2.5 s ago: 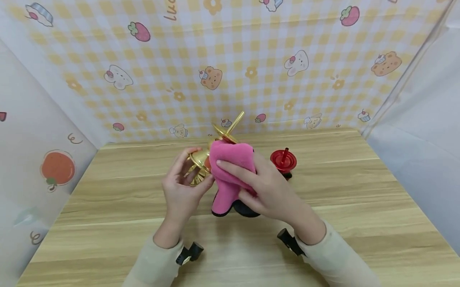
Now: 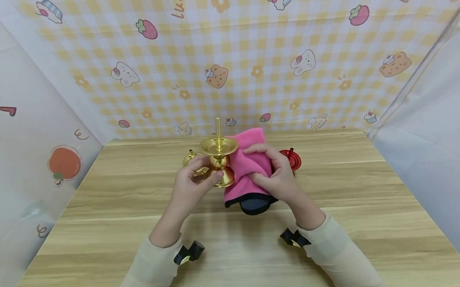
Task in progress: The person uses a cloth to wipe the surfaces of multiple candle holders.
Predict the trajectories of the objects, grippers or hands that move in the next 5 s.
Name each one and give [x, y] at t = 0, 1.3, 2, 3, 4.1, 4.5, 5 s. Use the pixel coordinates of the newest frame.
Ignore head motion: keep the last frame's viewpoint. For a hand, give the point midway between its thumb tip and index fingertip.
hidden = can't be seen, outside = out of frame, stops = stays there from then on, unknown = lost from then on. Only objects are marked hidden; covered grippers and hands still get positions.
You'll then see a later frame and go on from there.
pink cloth with black trim: [249, 169] [287, 147] [328, 134] [334, 137] [331, 143] [335, 144] [331, 146]
gold candle holder: [219, 158] [234, 190] [251, 212] [247, 211] [242, 213] stops
left hand: [217, 167] [232, 198] [244, 222] [244, 221] [235, 220] [229, 212] [191, 185]
right hand: [246, 164] [288, 133] [337, 123] [347, 125] [343, 131] stops

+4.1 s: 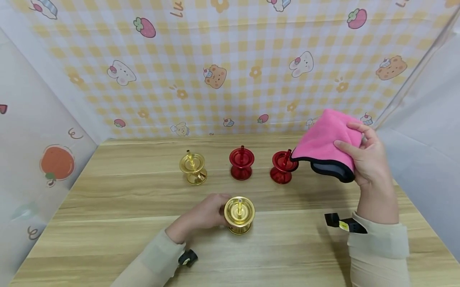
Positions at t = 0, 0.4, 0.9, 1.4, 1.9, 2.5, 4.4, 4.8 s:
gold candle holder: [193, 167] [193, 167] [193, 167] [193, 167] [193, 167] [194, 167] [205, 166] [205, 163]
left hand: [232, 221] [226, 213] [188, 186] [176, 167] [185, 169] [190, 174] [203, 172] [205, 169]

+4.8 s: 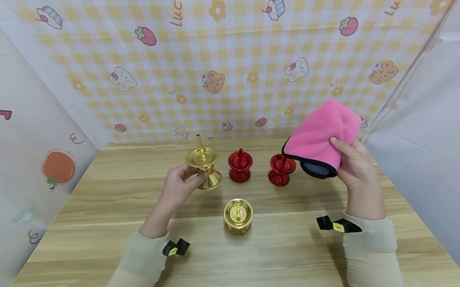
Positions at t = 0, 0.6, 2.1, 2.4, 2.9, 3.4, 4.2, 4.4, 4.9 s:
pink cloth with black trim: hidden [294, 149] [269, 172] [278, 160] [281, 162] [270, 167] [282, 159] [276, 162] [272, 165]
gold candle holder: [204, 165] [220, 166] [230, 172] [228, 170] [231, 172] [232, 174] [238, 173] [237, 173] [234, 171]
left hand: [204, 172] [218, 172] [225, 177] [222, 175] [225, 177] [225, 187] [231, 187] [231, 186] [228, 182]

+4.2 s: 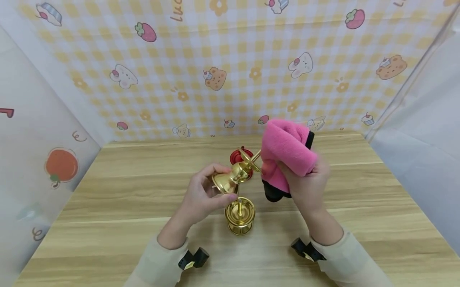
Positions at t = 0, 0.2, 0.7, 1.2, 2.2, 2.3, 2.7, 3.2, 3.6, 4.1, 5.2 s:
pink cloth with black trim: [285, 157] [278, 160] [274, 163] [276, 156] [282, 158] [284, 157] [283, 159] [277, 172] [276, 174] [276, 173] [274, 169]
gold candle holder: [239, 171] [238, 171] [235, 170] [236, 170] [237, 170] [238, 171] [241, 174] [243, 187] [242, 180] [236, 173] [231, 173]
left hand: [232, 185] [232, 185] [229, 181] [229, 181] [230, 182] [230, 182] [230, 185] [231, 196] [231, 190] [228, 185] [221, 181]
right hand: [281, 153] [275, 154] [277, 156] [292, 150] [277, 149] [281, 146] [281, 145] [270, 169] [267, 162] [269, 155] [267, 174]

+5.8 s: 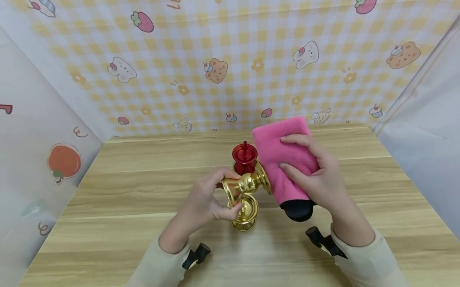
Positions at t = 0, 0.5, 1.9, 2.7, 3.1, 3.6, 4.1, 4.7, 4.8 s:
pink cloth with black trim: [286, 165] [284, 168] [284, 160] [297, 157] [300, 160] [289, 171] [295, 177] [298, 185] [299, 185]
gold candle holder: [249, 183] [241, 175] [241, 178] [241, 173] [234, 165] [240, 175] [238, 168] stops
left hand: [237, 194] [230, 187] [227, 189] [231, 185] [226, 179] [227, 189] [228, 183] stops
right hand: [280, 155] [276, 164] [284, 151] [295, 139] [300, 142] [284, 159] [284, 166] [291, 174] [291, 176]

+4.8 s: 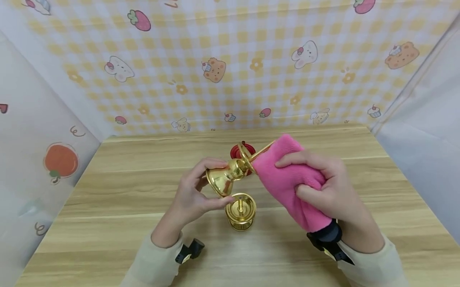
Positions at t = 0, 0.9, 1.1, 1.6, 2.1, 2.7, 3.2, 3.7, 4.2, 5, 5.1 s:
pink cloth with black trim: [297, 186] [285, 168] [287, 168] [274, 164] [279, 165] [259, 164] [257, 165] [256, 166] [251, 170] [242, 160] [241, 157]
gold candle holder: [237, 169] [238, 169] [236, 166] [227, 158] [232, 164] [228, 161] [223, 158] [219, 154] [223, 162] [228, 174] [227, 175]
left hand: [226, 185] [229, 185] [227, 183] [221, 173] [224, 180] [223, 176] [217, 173] [211, 168] [222, 174] [230, 183] [231, 185]
right hand: [289, 177] [287, 165] [287, 168] [277, 156] [278, 165] [248, 178] [251, 172] [249, 173] [246, 174] [231, 155] [229, 151]

